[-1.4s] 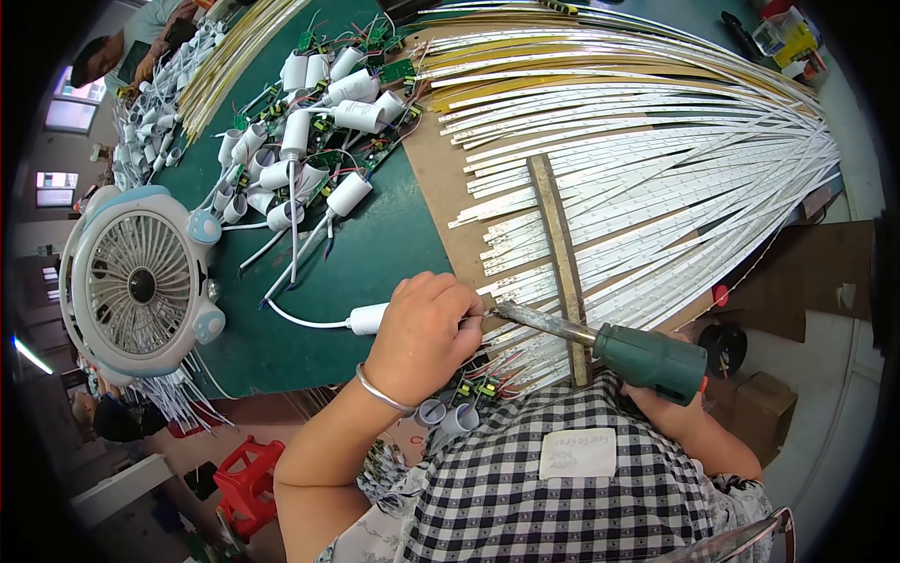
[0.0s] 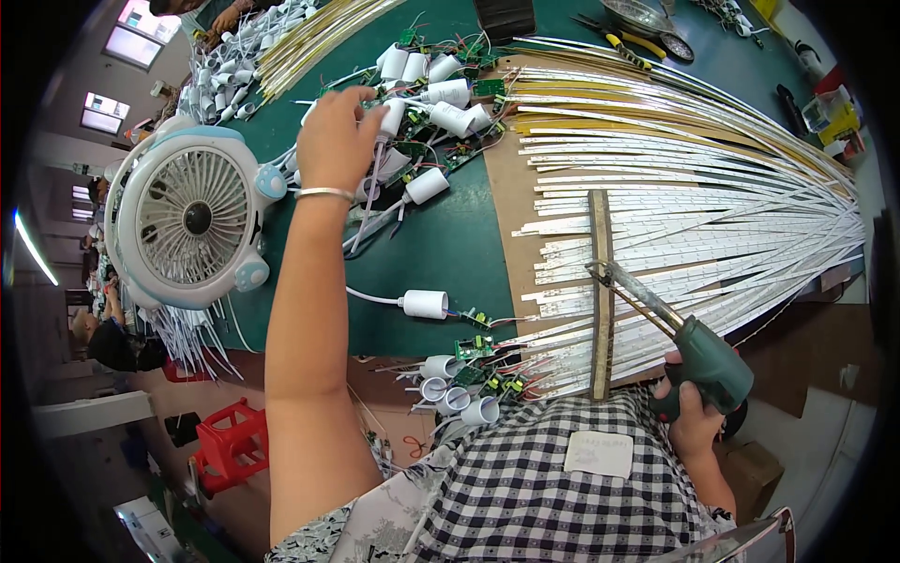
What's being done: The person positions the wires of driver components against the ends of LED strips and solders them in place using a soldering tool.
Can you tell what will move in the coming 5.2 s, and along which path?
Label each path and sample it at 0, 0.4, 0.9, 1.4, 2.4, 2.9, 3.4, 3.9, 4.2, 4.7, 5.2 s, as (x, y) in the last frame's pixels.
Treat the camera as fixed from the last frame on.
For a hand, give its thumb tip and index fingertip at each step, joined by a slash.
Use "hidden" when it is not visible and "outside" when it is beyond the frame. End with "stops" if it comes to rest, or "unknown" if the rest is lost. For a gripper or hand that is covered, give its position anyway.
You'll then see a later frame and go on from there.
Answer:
green soldering gun: (700, 352) (701, 357) (690, 356) (676, 369) (654, 371) (645, 368) (649, 373) (646, 372) (662, 374) stops
white socket with driver board and cable: hidden hidden (382, 188) (428, 266) stops
left hand: (388, 113)/(372, 98) (395, 91)/(395, 84) (404, 190)/(411, 188) (502, 311)/(506, 306) stops
right hand: (684, 383)/(686, 347) (680, 388)/(690, 349) (675, 383)/(682, 341) (661, 397)/(662, 359) (636, 399)/(647, 369) (627, 398)/(630, 371) (628, 402)/(639, 370) (628, 401)/(630, 375) (641, 398)/(652, 363) (655, 398)/(655, 365) (640, 402)/(657, 364)

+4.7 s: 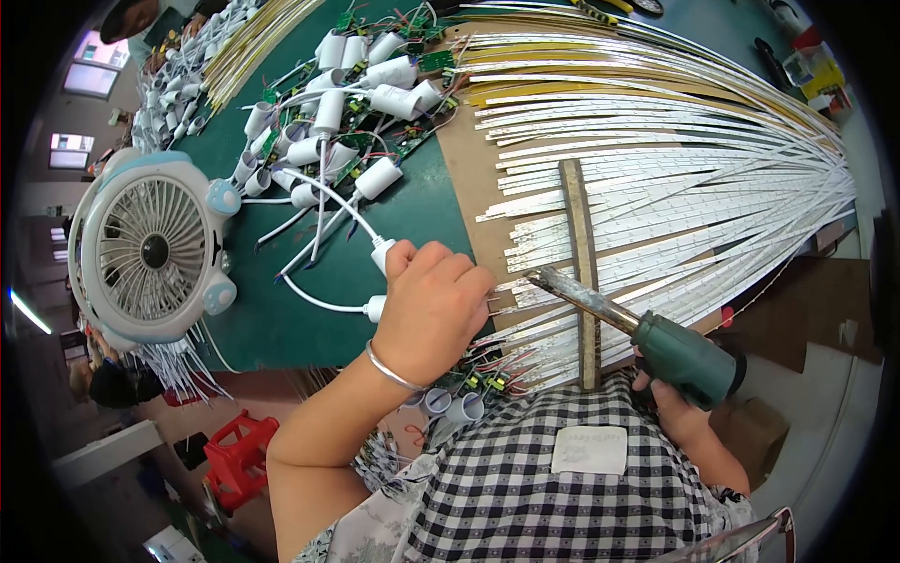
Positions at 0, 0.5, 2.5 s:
right hand: (651, 380)/(650, 344) (636, 384)/(651, 342) (630, 383)/(640, 347)

